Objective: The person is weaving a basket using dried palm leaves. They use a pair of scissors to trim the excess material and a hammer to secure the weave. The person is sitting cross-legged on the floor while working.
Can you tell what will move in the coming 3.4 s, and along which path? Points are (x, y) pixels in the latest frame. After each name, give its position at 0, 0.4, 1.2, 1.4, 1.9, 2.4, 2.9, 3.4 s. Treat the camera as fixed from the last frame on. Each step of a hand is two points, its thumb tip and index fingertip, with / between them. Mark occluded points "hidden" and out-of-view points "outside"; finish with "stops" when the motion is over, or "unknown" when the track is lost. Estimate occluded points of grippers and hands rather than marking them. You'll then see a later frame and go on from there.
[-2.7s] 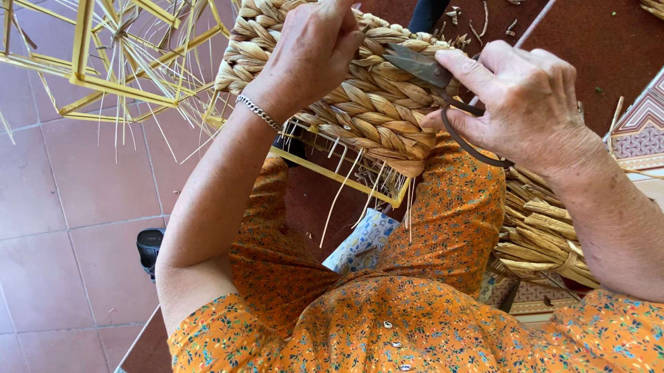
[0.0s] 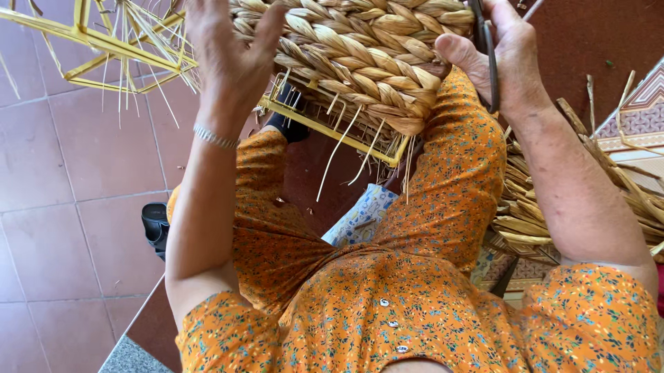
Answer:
woven basket with yellow frame: (348, 62) (340, 58) (341, 58) (338, 58) (341, 64) (337, 58) (341, 55) (351, 47)
dark metal scissors: (485, 41) (491, 75) (446, 125) (441, 129) (477, 131) (451, 144) (484, 119) (505, 29)
left hand: (280, 11)/outside (381, 98)/(394, 86) (396, 78)/(389, 80) (398, 77)/(394, 81) (379, 84)/(390, 78) (390, 115)/(398, 104) (377, 175)/(378, 169) outside
right hand: (447, 49)/(462, 6) (456, 84)/(489, 38) (427, 163)/(450, 105) (417, 160)/(443, 102) (451, 163)/(481, 103) (435, 173)/(453, 124) (465, 146)/(479, 96) (488, 36)/(495, 12)

